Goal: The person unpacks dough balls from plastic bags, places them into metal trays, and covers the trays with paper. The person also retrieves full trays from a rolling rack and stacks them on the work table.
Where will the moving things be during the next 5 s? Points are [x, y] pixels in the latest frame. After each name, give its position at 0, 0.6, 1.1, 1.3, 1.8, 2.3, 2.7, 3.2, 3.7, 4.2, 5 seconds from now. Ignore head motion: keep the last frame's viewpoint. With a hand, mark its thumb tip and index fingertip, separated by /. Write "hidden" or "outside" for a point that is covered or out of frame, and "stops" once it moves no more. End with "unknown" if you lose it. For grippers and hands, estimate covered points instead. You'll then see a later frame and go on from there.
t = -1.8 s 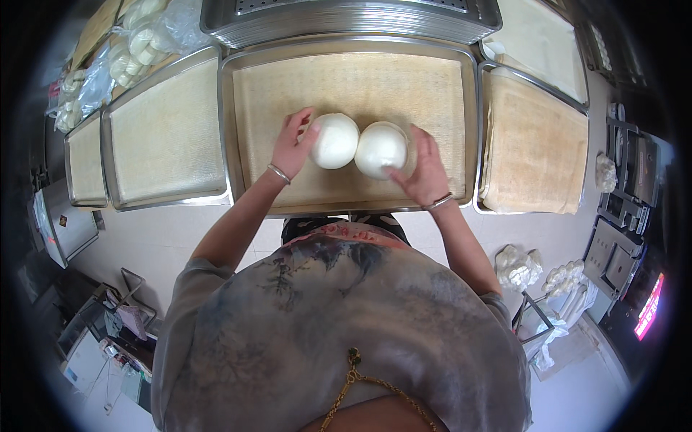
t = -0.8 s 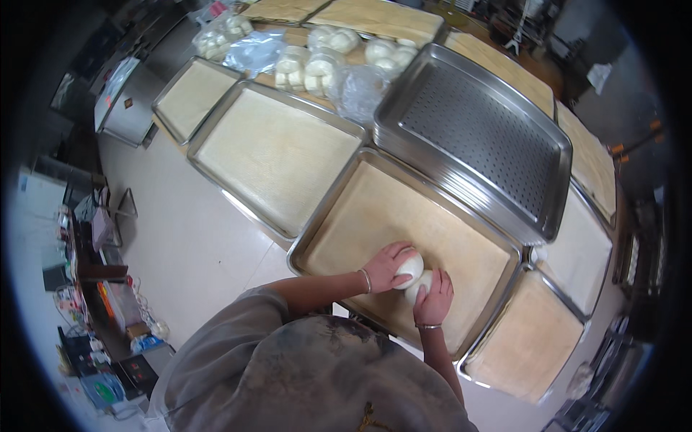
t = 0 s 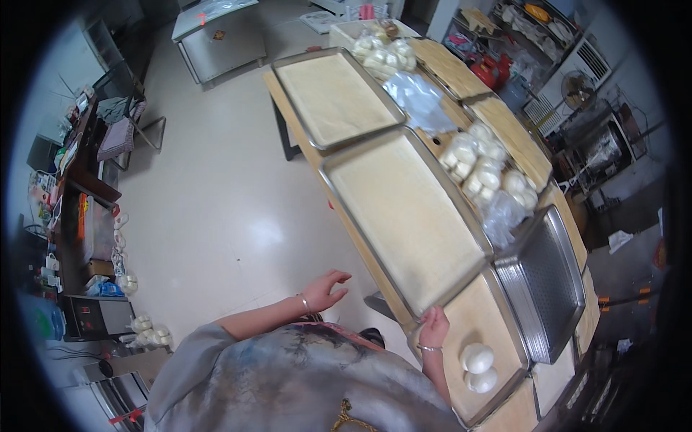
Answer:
bag of brown buns: hidden hidden hidden [398, 45] [398, 45] [398, 45] [398, 45] [394, 43] [395, 47] [372, 37] [368, 35]
paper-lined metal tray: [336, 97] [325, 88] [322, 89] [318, 82] [316, 72] [325, 80] stops
left hand: [347, 292]/[352, 278] [224, 173]/[225, 173] [167, 188]/[166, 191] [187, 96]/[187, 101] [196, 72]/[194, 75] [248, 24]/[248, 26] [299, 8]/[300, 11] [316, 4]/[315, 7] [322, 7]/[321, 10] stops
right hand: [434, 309]/[429, 317] [301, 123]/[307, 121] [283, 95]/[286, 98] [267, 79]/[275, 79] [259, 55]/[264, 58] [280, 22]/[280, 24] [353, 16]/[353, 18] [401, 25]/[405, 25] [403, 29]/[405, 32] [375, 20]/[375, 22] [392, 23]/[392, 25]

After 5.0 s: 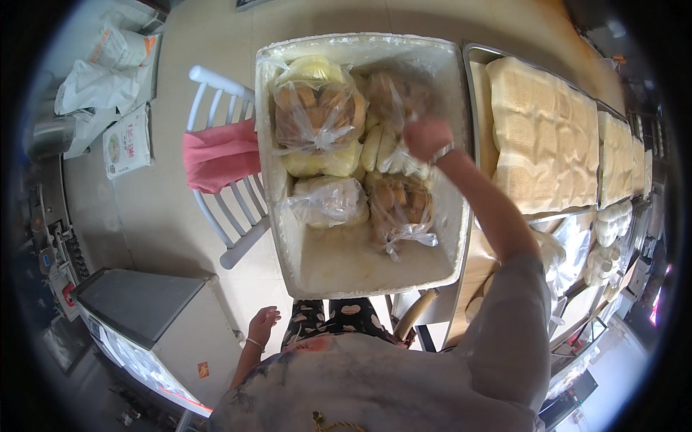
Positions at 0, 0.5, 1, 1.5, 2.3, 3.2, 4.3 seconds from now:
single white steamed bun: hidden hidden [415, 112] [314, 394] [442, 426] [501, 411] [586, 342]
clear plastic bag: hidden [396, 87] [422, 105] [318, 394] [444, 426] [507, 409] [588, 338]
bag of brown buns: [401, 99] [384, 160] [384, 160] [384, 160] [384, 160] hidden hidden
left hand: [273, 313]/[275, 308] [274, 310]/[275, 305] [265, 316]/[268, 311] [313, 357]/[335, 360] outside/[449, 430] [507, 409]/[508, 407] [585, 337]/[587, 333]
right hand: [413, 138]/[415, 140] [414, 76]/[427, 62] [442, 103]/[435, 101] outside/[311, 431] [435, 431]/[437, 428] [516, 402]/[515, 401] [596, 337]/[597, 335]

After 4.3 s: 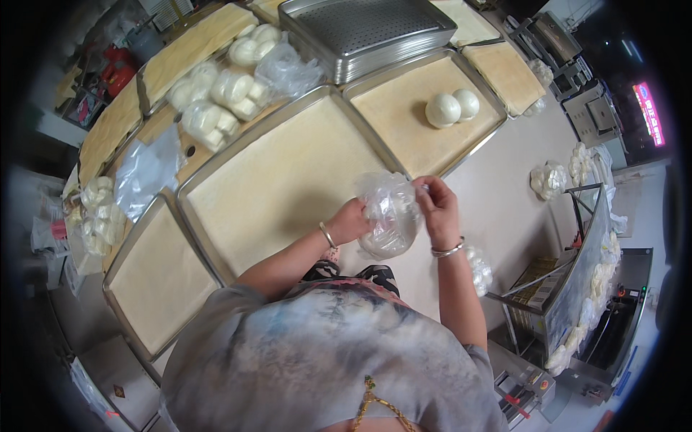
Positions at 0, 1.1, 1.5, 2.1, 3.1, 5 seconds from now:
single white steamed bun: [387, 229] [436, 130] [422, 133] [440, 148] hidden [439, 140]
clear plastic bag: [387, 214] [410, 140] [387, 148] [401, 158] [471, 113] [475, 95]
left hand: [381, 219]/[385, 207] [370, 141]/[381, 121] [342, 162]/[349, 156] [377, 170]/[375, 149] [457, 114]/[432, 99] [460, 104]/[454, 100]
right hand: [412, 189]/[411, 183] [447, 119]/[433, 116] [432, 123]/[418, 117] [442, 140]/[434, 126] [491, 101]/[478, 103] [494, 102]/[481, 78]

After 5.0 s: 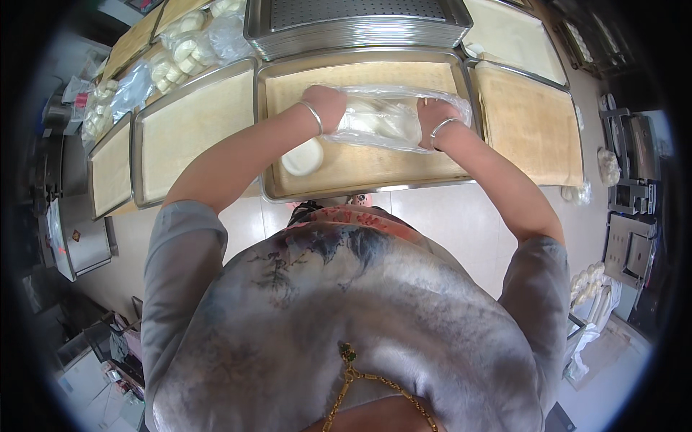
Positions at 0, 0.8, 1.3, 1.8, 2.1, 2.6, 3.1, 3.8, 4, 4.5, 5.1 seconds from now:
white steamed bun stack: [360, 117] [361, 125] [361, 116] [329, 105] [320, 96] [306, 96] stops
white steamed bun stack: [398, 121] [395, 130] [397, 122] [368, 107] [366, 97] [364, 99] [364, 99] hidden hidden hidden hidden
single white steamed bun: [302, 156] [302, 156] [302, 156] [302, 156] [302, 156] [299, 150] [304, 158] [345, 106] [342, 103] [347, 92] [336, 96]
clear plastic bag: [384, 118] [380, 127] [380, 119] [351, 110] [343, 82] [335, 72] [317, 71] [311, 74] [311, 74] [313, 70] [316, 71]
left hand: [332, 121]/[332, 113] [343, 139]/[348, 100] [353, 133]/[351, 95] [319, 104]/[308, 115] [271, 63]/[276, 75] [278, 52]/[300, 50] [259, 63]/[284, 58] stops
right hand: [425, 144]/[427, 101] [409, 149]/[412, 112] [399, 140]/[404, 105] [381, 102]/[383, 107] [416, 54]/[410, 50] [311, 154]/[294, 142] [300, 161]/[286, 132] [348, 116]/[350, 77] [346, 120]/[348, 75] [350, 113]/[351, 70] [346, 114]/[336, 72]

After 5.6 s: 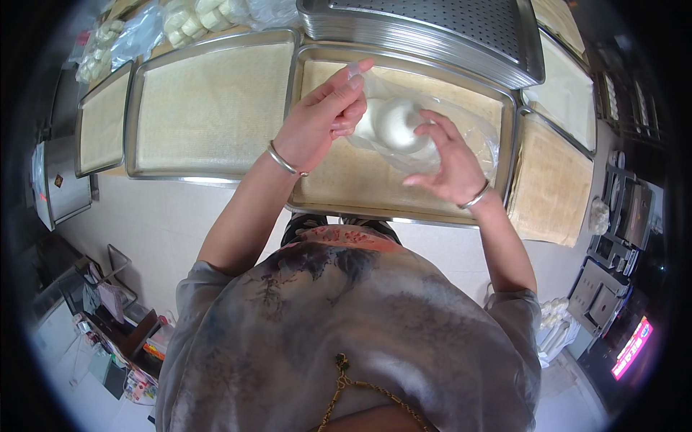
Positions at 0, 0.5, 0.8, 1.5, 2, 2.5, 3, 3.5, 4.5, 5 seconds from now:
single white steamed bun: [401, 123] [401, 123] [401, 123] hidden hidden [441, 182] [430, 150] [419, 152] [383, 160] outside
clear plastic bag: [417, 127] [413, 121] [408, 119] [421, 104] [435, 136] [442, 171] [428, 147] [427, 162] [391, 157] outside
left hand: [354, 79]/[374, 69] [358, 72]/[384, 70] [355, 104]/[373, 118] [390, 118]/[413, 78] [423, 135]/[427, 96] [437, 166]/[431, 164] [391, 129]/[395, 137] [450, 153]/[454, 128] [375, 114]/[380, 138] outside
right hand: [415, 167]/[421, 131] [426, 120]/[431, 118] [420, 114]/[424, 105] [452, 109]/[459, 92] [435, 138]/[426, 127] [470, 152]/[461, 155] [476, 126]/[472, 131] [444, 149]/[449, 141] [432, 137]/[431, 123] [387, 155]/[379, 152]

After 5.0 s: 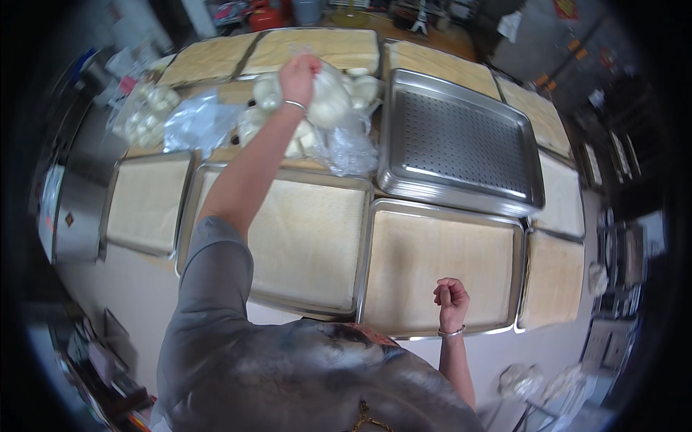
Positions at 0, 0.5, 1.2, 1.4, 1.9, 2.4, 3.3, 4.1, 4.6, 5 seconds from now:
clear plastic bag: [324, 93] [290, 76] hidden hidden hidden hidden hidden hidden hidden hidden
left hand: [309, 59]/[318, 70] [288, 75]/[284, 73] [525, 321]/[532, 314] [550, 318]/[554, 315] [576, 312]/[580, 308] [566, 295]/[562, 295] [588, 194]/[587, 194] [591, 121]/[590, 122] [584, 111]/[583, 112] [587, 104]/[586, 107]
right hand: [444, 285]/[440, 284] [437, 307]/[433, 303] [523, 364]/[521, 361] [541, 349]/[540, 347] [524, 391]/[524, 392] [577, 323]/[575, 323] [592, 240]/[592, 242] [607, 148]/[606, 147] [607, 145]/[606, 145] [601, 138]/[600, 138]

